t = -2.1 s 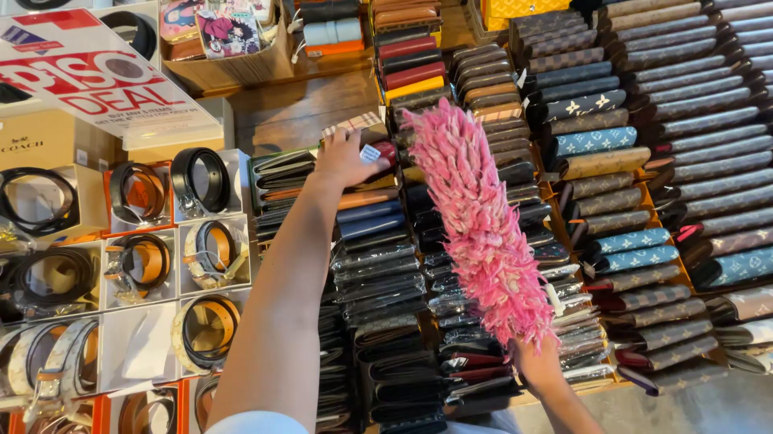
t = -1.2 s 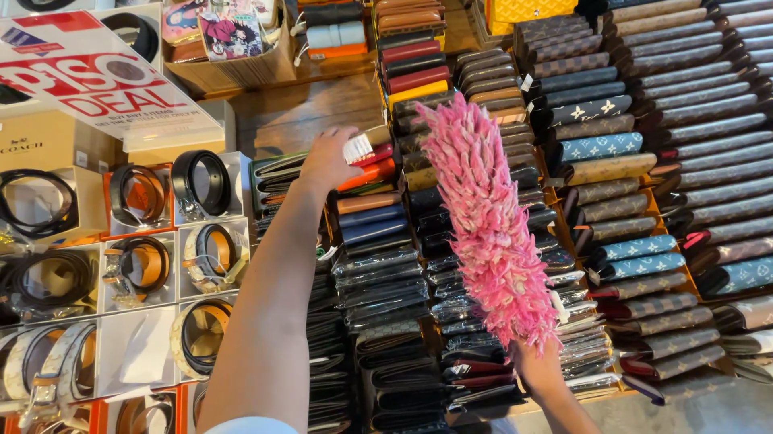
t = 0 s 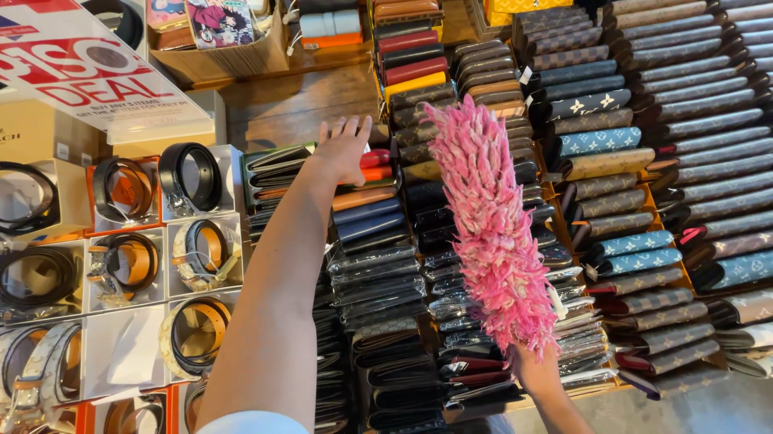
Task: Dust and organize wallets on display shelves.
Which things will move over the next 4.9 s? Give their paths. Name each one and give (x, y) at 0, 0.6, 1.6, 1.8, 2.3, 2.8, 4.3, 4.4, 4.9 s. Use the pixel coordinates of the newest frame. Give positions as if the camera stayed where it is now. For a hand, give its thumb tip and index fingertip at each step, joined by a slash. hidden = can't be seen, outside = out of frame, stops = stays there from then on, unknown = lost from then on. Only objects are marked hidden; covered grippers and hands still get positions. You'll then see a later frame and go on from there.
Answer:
tan plaid wallet: (376, 134) (371, 133) hidden hidden hidden (371, 129) (351, 103) (350, 100) (356, 120)
red leather wallet: (374, 158) (371, 148) (367, 144) (366, 145) (366, 148) (377, 147) (367, 117) (370, 113) (381, 131)
orange wallet: (376, 174) (370, 166) (361, 167) (360, 168) (360, 173) (375, 172) (354, 128) (355, 126) (362, 137)
left hand: (356, 185)/(367, 116) (352, 181)/(359, 127) (351, 179)/(364, 123) (349, 180)/(362, 124) (346, 187)/(367, 117) (355, 186)/(380, 156) (335, 147)/(358, 106) (339, 147)/(359, 104) (348, 156)/(371, 116)
right hand: (515, 339)/(509, 341) (518, 350)/(506, 339) (516, 350)/(507, 344) (516, 351)/(504, 336) (515, 356)/(505, 337) (509, 339)/(504, 340) (515, 358)/(508, 345) (515, 363)/(505, 348) (514, 355)/(505, 342)

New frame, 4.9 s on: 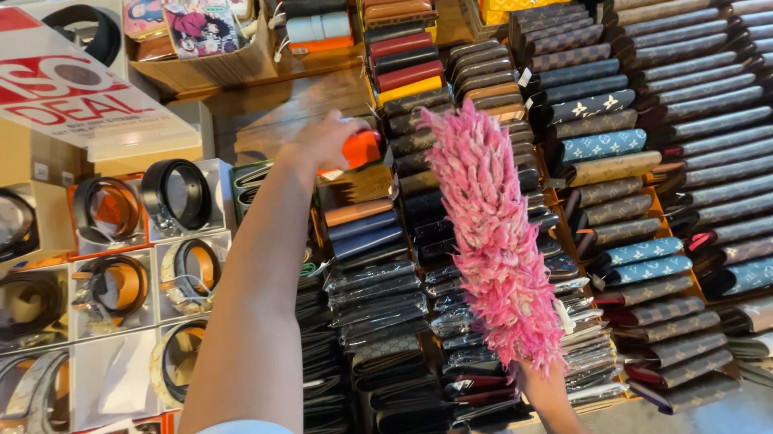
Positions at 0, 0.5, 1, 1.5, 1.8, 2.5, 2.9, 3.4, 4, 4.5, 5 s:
pink fluffy duster: (493, 235) (493, 223) (496, 232) (497, 237) (518, 234) (583, 246) (606, 303) (642, 330) (535, 393) (545, 334) (601, 303)
tan plaid wallet: (351, 132) (358, 154) (366, 177) stops
red leather wallet: (377, 142) (370, 170) (363, 200) stops
orange wallet: (358, 151) (361, 178) (360, 141) (364, 156) (356, 170) stops
black snap card holder: (488, 416) (488, 416) (488, 416) (488, 416) (488, 416) (488, 416) (488, 416) (510, 411) (505, 405) (499, 399) (500, 369)
left hand: (344, 169)/(366, 127) (358, 196)/(376, 158) (342, 145)/(358, 129) (362, 165)/(354, 144) (360, 167)/(349, 136) (493, 375)/(498, 359) (503, 426)/(522, 407) (509, 417)/(511, 410) outside/(485, 408) (480, 402)/(485, 375) (479, 393)/(479, 362)
right hand: (523, 365)/(513, 352) (517, 344)/(510, 343) (519, 366)/(508, 349) (524, 373)/(513, 355) (536, 366)/(524, 350) (597, 373)/(591, 360) (615, 430)/(607, 418) outside outside (643, 433)/(642, 429) (662, 426)/(656, 421)

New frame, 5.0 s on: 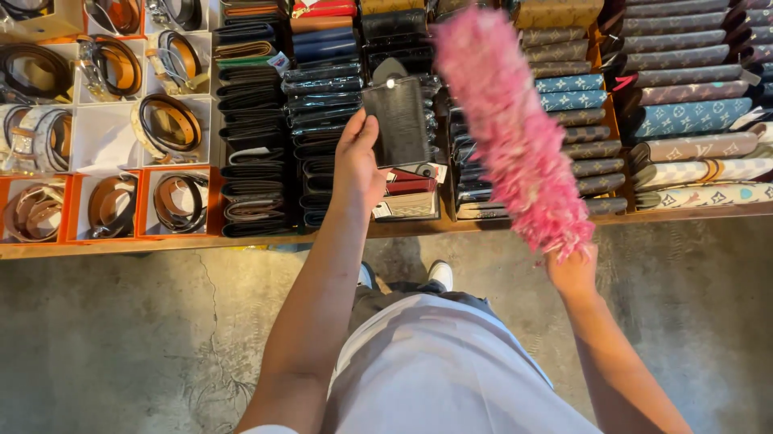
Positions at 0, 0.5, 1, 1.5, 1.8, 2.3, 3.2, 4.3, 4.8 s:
pink fluffy duster: (513, 130) (429, 135) (435, 143) (479, 107) (452, 100) (470, 101) (486, 86) (480, 88) (486, 96)
black snap card holder: (396, 121) (384, 140) (378, 130) (367, 133) (378, 159) (416, 196) (421, 221) (411, 202) (411, 202)
beige patterned card holder: (408, 206) (408, 206) (408, 206) (408, 206) (408, 206) (408, 206) hidden (417, 166) (401, 125)
left hand: (369, 119)/(376, 103) (363, 96)/(407, 81) (346, 96)/(394, 75) (352, 120)/(394, 118) (369, 148)/(371, 135) (406, 208)/(412, 192) (402, 234)/(411, 216) (405, 207)/(401, 187) (383, 148)/(378, 141)
right hand: (550, 242)/(546, 239) (485, 240)/(485, 233) (498, 229)/(492, 225) (507, 217)/(506, 213) (487, 193)/(490, 206) (483, 175)/(485, 176) (494, 169)/(495, 176) (491, 180)/(491, 183) (493, 190)/(492, 195)

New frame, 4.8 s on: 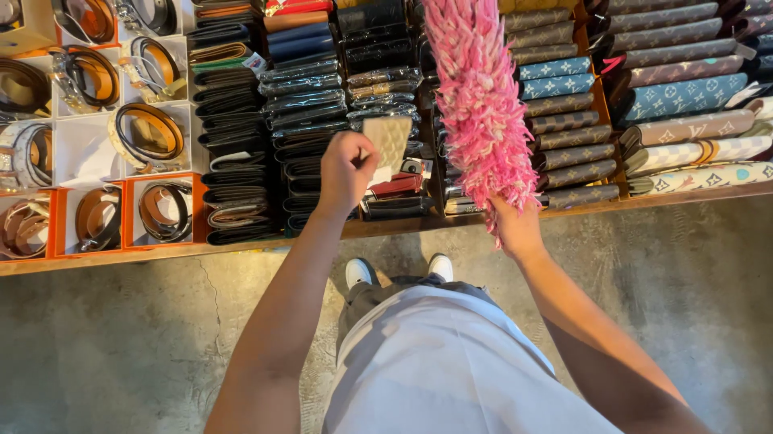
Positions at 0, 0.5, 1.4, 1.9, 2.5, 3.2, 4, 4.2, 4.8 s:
pink fluffy duster: (479, 96) (465, 85) (443, 53) (390, 119) (479, 91) (460, 105) stops
beige patterned card holder: (386, 145) (359, 89) (335, 78) (364, 122) (431, 223) (429, 219) (400, 226) stops
burgundy patterned card holder: (397, 187) (397, 187) (397, 187) (397, 187) (397, 187) (406, 188) (413, 189) (412, 185) (373, 119)
left hand: (375, 156)/(369, 149) (355, 97)/(336, 79) (327, 77)/(339, 61) (319, 76)/(344, 48) (403, 168)/(416, 152) (410, 204)/(413, 183) (405, 222)/(404, 207) (404, 220)/(404, 196) (371, 134)/(359, 129)
right hand: (490, 193)/(490, 198) (512, 197)/(508, 196) (489, 174)/(488, 165) (475, 215)/(475, 208) (496, 190)/(494, 195) (485, 206)/(483, 214) (476, 203)/(474, 208) (476, 203)/(473, 210) (478, 209)/(476, 213)

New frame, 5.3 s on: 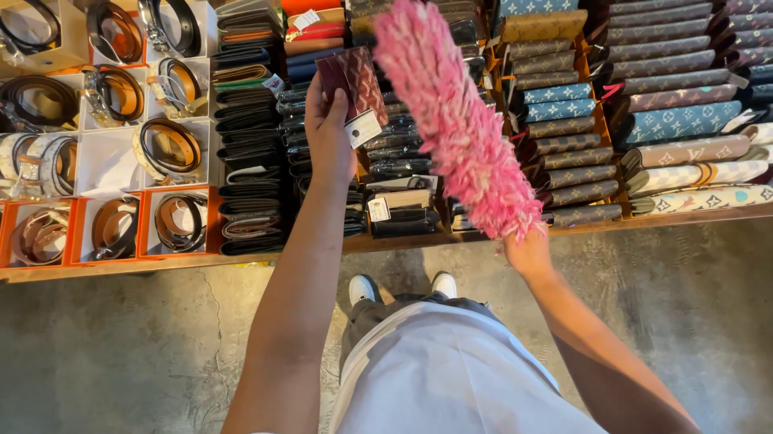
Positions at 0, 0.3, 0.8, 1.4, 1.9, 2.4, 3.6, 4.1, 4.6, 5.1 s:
pink fluffy duster: (457, 121) (465, 130) (486, 109) (445, 131) (497, 120) (484, 130) (475, 133) (437, 129) (474, 123) (461, 117)
burgundy patterned card holder: (353, 87) (358, 86) (335, 117) (345, 126) (412, 175) (419, 219) (409, 224) stops
burgundy patterned card holder: hidden hidden hidden hidden hidden hidden hidden hidden (389, 130) (366, 88)
left hand: (340, 92)/(327, 67) (342, 93)/(328, 67) (325, 116)/(336, 97) (347, 111)/(370, 100) (400, 165)/(405, 151) (401, 218)/(418, 210) (397, 188)/(400, 196) (396, 191)/(397, 189) (374, 143)/(360, 126) (357, 108)/(350, 90)
right hand: (505, 222)/(500, 220) (503, 221)/(501, 219) (518, 230)/(517, 225) (514, 226)/(509, 213) (539, 222)/(534, 215) (527, 229)/(524, 222) (497, 246)/(496, 247) (430, 233)/(433, 228) (449, 226)/(450, 218) (507, 214)/(500, 210)

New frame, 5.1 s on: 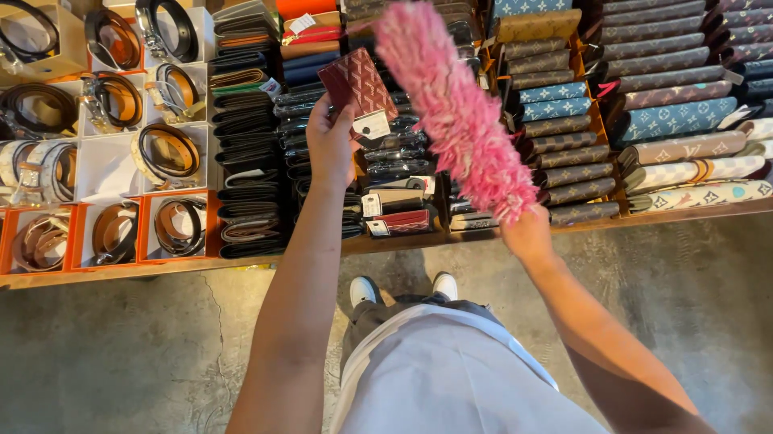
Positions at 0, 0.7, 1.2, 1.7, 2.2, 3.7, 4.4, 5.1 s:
pink fluffy duster: (454, 115) (437, 123) (405, 147) (438, 122) (496, 108) (471, 118) (411, 166) (437, 137)
burgundy patterned card holder: (359, 88) (343, 91) (349, 103) (357, 115) (419, 207) (402, 214) stops
gray card holder with tag: (397, 183) (397, 183) hidden hidden hidden (411, 177) (384, 151) (349, 117)
left hand: (350, 108)/(343, 89) (344, 112)/(334, 92) (333, 100)/(362, 89) (343, 110)/(376, 105) (409, 206)/(419, 190) (386, 188)/(391, 182) (351, 135)/(351, 118) (338, 115)/(335, 109)
right hand: (502, 210)/(495, 207) (506, 218)/(504, 221) (501, 225)/(491, 216) (497, 217)/(492, 203) (509, 204)/(513, 214) (496, 221)/(500, 223) (487, 241)/(483, 235) (513, 230)/(505, 219)

